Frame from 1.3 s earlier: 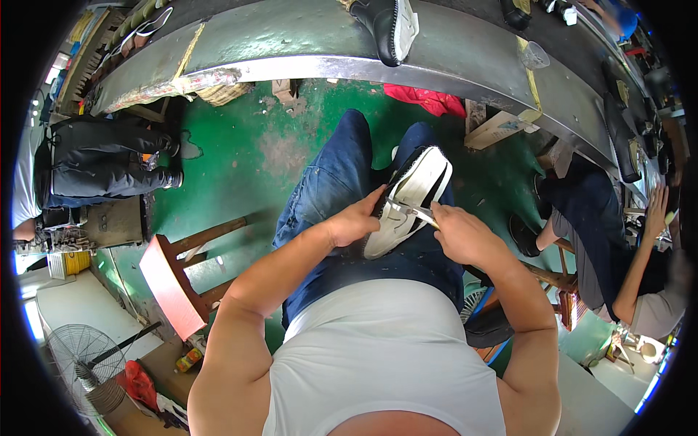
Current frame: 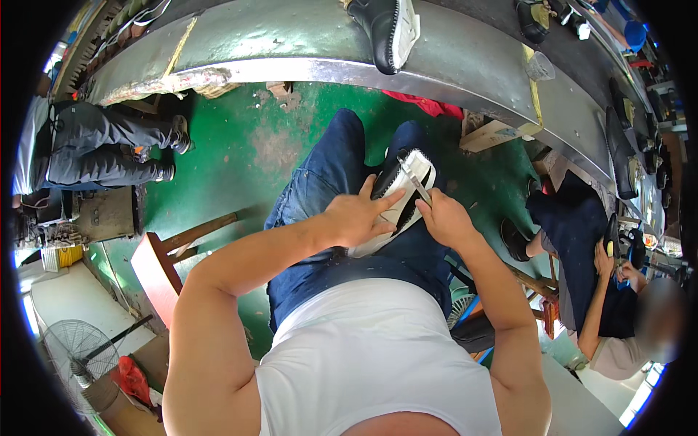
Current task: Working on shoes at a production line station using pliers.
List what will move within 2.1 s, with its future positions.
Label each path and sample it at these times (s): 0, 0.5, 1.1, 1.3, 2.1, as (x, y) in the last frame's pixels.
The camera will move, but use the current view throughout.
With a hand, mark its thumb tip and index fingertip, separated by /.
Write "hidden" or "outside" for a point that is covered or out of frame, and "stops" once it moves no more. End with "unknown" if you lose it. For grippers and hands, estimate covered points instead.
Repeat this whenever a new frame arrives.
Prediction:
black and white shoe: (400, 201) (397, 200) (388, 197) (387, 198) (381, 197)
metal pliers: (418, 184) (432, 213) (437, 221) (421, 219) (399, 207)
left hand: (387, 222)/(392, 188) (367, 238)/(364, 187) (412, 129)/(400, 132) (376, 158)/(388, 172) (380, 174)/(380, 166)
right hand: (421, 200)/(431, 200) (425, 237)/(426, 231) (436, 249)/(437, 231) (433, 244)/(434, 215) (392, 228)/(396, 229)

